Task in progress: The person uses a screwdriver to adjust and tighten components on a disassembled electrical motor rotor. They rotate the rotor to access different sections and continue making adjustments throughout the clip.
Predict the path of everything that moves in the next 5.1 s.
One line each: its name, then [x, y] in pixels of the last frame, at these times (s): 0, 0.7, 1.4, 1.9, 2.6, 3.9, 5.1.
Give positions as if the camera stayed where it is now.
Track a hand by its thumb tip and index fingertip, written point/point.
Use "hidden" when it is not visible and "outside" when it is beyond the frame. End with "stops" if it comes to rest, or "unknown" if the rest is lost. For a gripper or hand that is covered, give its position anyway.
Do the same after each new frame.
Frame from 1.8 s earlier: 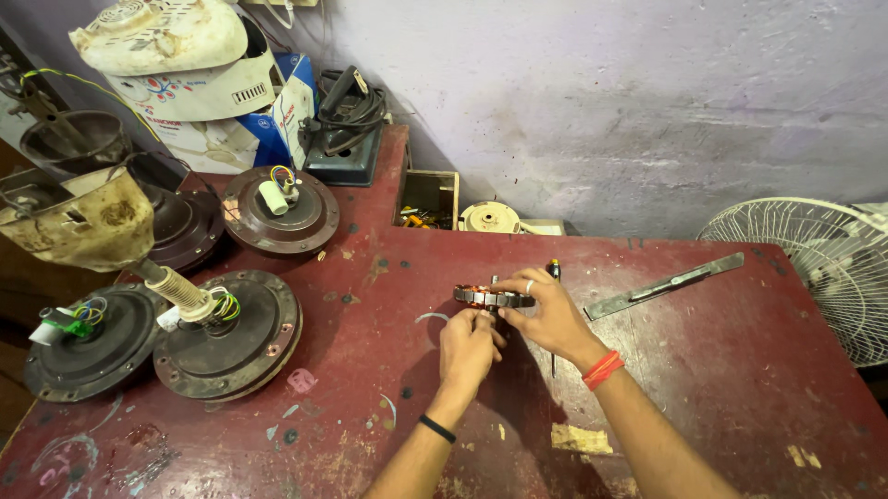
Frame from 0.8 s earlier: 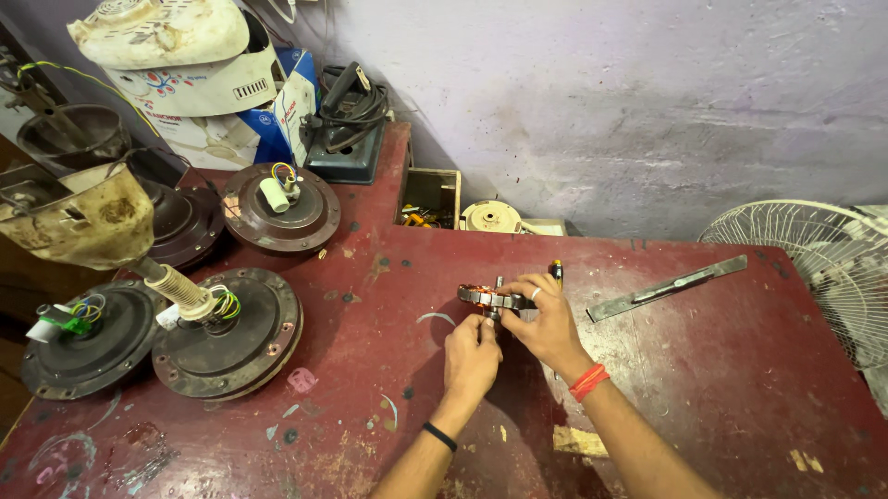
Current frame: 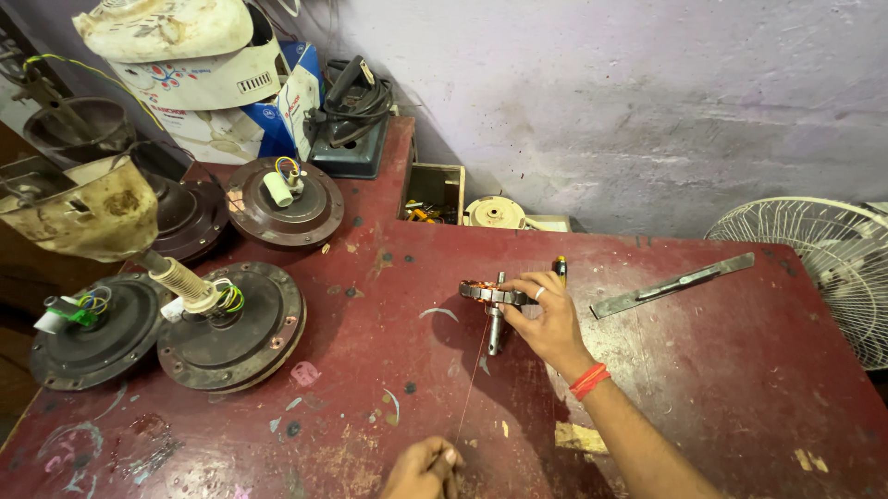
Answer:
round motor rotor with copper windings and steel shaft: [497, 295] [498, 294] [498, 294] [498, 294] [500, 301] [515, 294] [488, 257]
yellow screwdriver with black tape band: [561, 305] [561, 305] [561, 305] [561, 305] [561, 305] [560, 303] [629, 298]
left hand: [454, 452]/[460, 466] [485, 453]/[484, 457] [497, 350]/[502, 347] [480, 408]/[479, 405] [494, 312]/[501, 325] [512, 309]/[513, 281] [472, 221]/[483, 224]
right hand: [503, 309]/[505, 289] [508, 307]/[508, 287] [506, 309]/[507, 289] [504, 308]/[505, 288] [507, 313]/[507, 294] [551, 329]/[563, 325] [588, 305]/[592, 301]

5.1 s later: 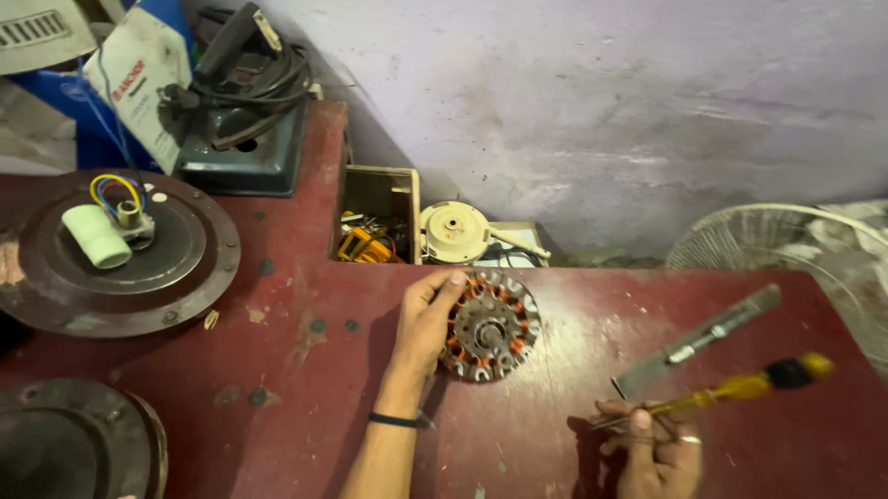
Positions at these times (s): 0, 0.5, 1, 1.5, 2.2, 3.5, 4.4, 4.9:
yellow screwdriver with black tape band: [710, 396] [603, 238] [603, 238] [599, 238] [600, 237] [596, 232] [591, 289] [585, 279]
left hand: [461, 274]/[477, 274] [472, 278]/[485, 277] [458, 269]/[483, 273] [482, 275]/[490, 277] [484, 279]/[488, 285] [483, 278]/[488, 278] [474, 274]/[480, 270] [472, 274]/[480, 269]
right hand: [645, 403]/[647, 394] [537, 259]/[543, 254] [544, 253]/[551, 248] [536, 255]/[547, 250] [535, 253]/[546, 250] [532, 252]/[536, 247] [508, 271]/[519, 268] [506, 266]/[516, 266]

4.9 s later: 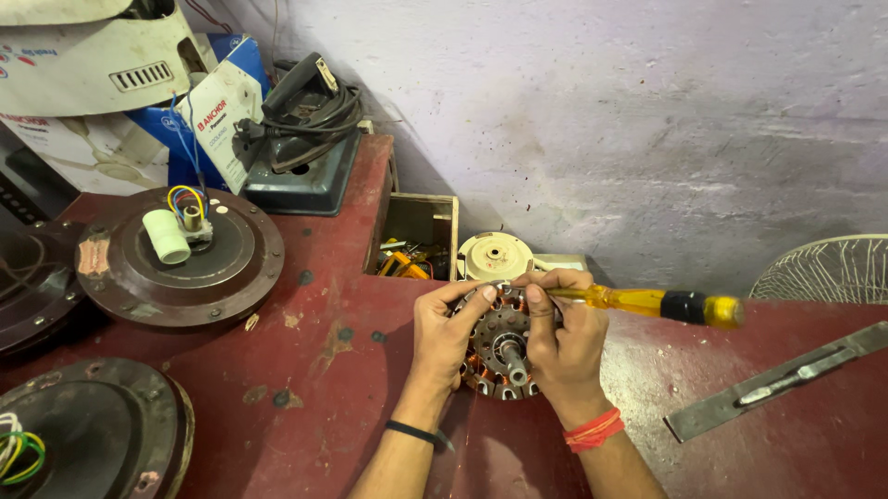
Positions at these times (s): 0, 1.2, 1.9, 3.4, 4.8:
round motor rotor with copper windings and steel shaft: [504, 341] [505, 342] [505, 342] [501, 326] [528, 341]
yellow screwdriver with black tape band: [615, 298] [625, 265] [609, 253] [586, 305] [560, 389]
left hand: [491, 290]/[498, 285] [472, 285]/[494, 282] [475, 284]/[494, 289] [488, 283]/[488, 275] [511, 292]/[495, 290]
right hand: [529, 281]/[539, 282] [541, 272]/[542, 273] [537, 276]/[539, 277] [586, 350]/[600, 364] [538, 324]/[554, 306]

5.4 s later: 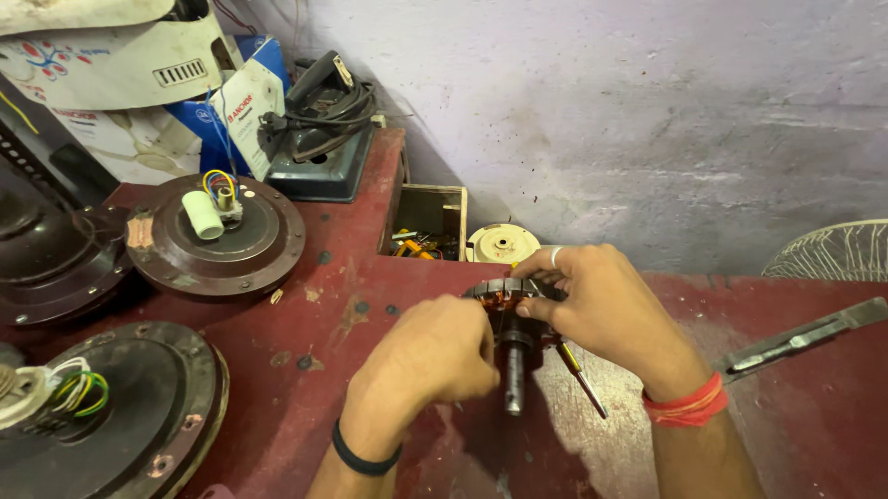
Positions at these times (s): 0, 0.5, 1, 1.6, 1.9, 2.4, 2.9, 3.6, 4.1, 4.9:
left hand: [479, 375]/[479, 368] [483, 404]/[479, 394] [494, 292]/[498, 290] [509, 259]/[502, 259] [505, 259]/[495, 262] [501, 308]/[488, 311] [495, 288]/[491, 298] [497, 278]/[487, 296] [491, 287]/[489, 312] [496, 302]/[494, 312]
right hand: [523, 311]/[517, 272] [526, 320]/[501, 309] [540, 318]/[518, 298] [534, 303]/[523, 268] [532, 305]/[513, 275] [540, 301]/[526, 273] [537, 305]/[529, 274] [532, 312]/[522, 281] [526, 313]/[517, 284] [538, 304]/[527, 274]

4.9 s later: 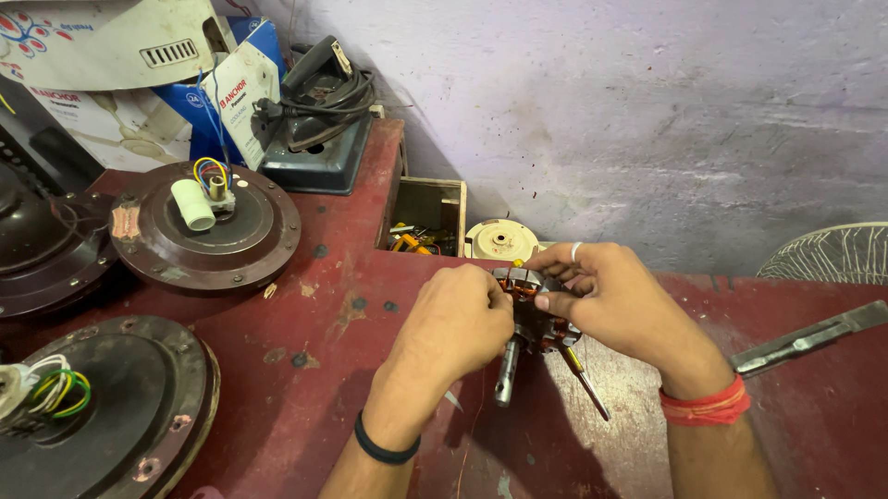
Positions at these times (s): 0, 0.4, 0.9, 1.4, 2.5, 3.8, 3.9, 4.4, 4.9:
round motor rotor with copper windings and steel shaft: [526, 312] [529, 308] [524, 305] [520, 302] [519, 302] [481, 317] [483, 318] [505, 321] [488, 312]
yellow screwdriver with black tape band: [565, 349] [565, 349] [565, 349] [565, 349] [565, 349] [650, 198] [649, 194] [690, 215] [626, 265]
left hand: [498, 300]/[495, 310] [501, 311]/[497, 313] [501, 341]/[506, 336] [520, 288]/[507, 250] [515, 269]/[520, 252] [495, 239]/[469, 256] [486, 230]/[483, 260] [529, 306]/[532, 261] [502, 289]/[511, 252]
right hand: [541, 302]/[529, 270] [546, 296]/[531, 268] [552, 292]/[534, 264] [551, 294]/[534, 264] [570, 250]/[563, 235] [604, 198]/[608, 199] [602, 197]/[610, 197] [607, 209]/[628, 204] [572, 249]/[578, 251]

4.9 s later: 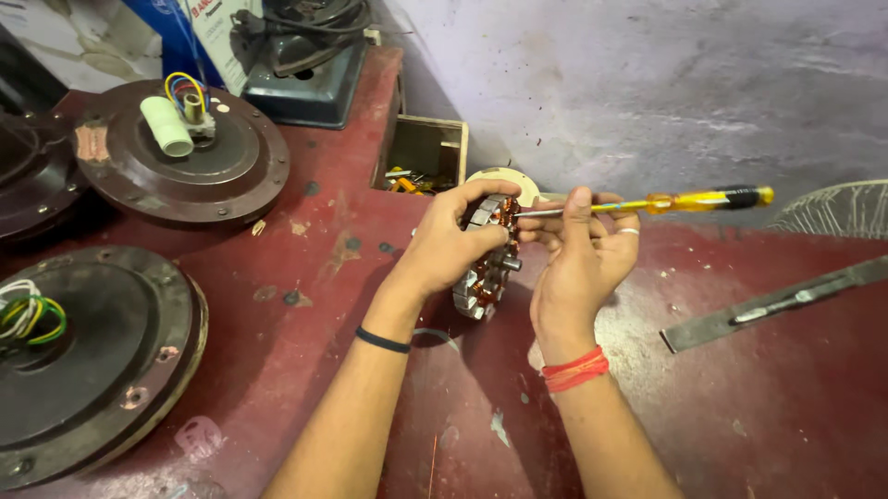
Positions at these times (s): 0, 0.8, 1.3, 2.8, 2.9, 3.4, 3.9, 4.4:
yellow screwdriver with black tape band: [649, 204] [638, 196] [654, 198] [652, 184] [652, 184] [656, 183] [668, 179] [673, 188]
left hand: [503, 233]/[515, 195] [505, 237]/[519, 199] [509, 223]/[523, 200] [489, 209]/[525, 198] [492, 210]/[526, 199] [495, 212]/[519, 201] [506, 227]/[527, 202] [511, 212]/[532, 191]
right hand: [582, 192]/[588, 196] [559, 187]/[577, 193] [567, 193]/[588, 194] [569, 183]/[585, 188] [569, 182]/[584, 189] [548, 190]/[573, 191] [579, 182]/[593, 188] [588, 183]/[605, 185]

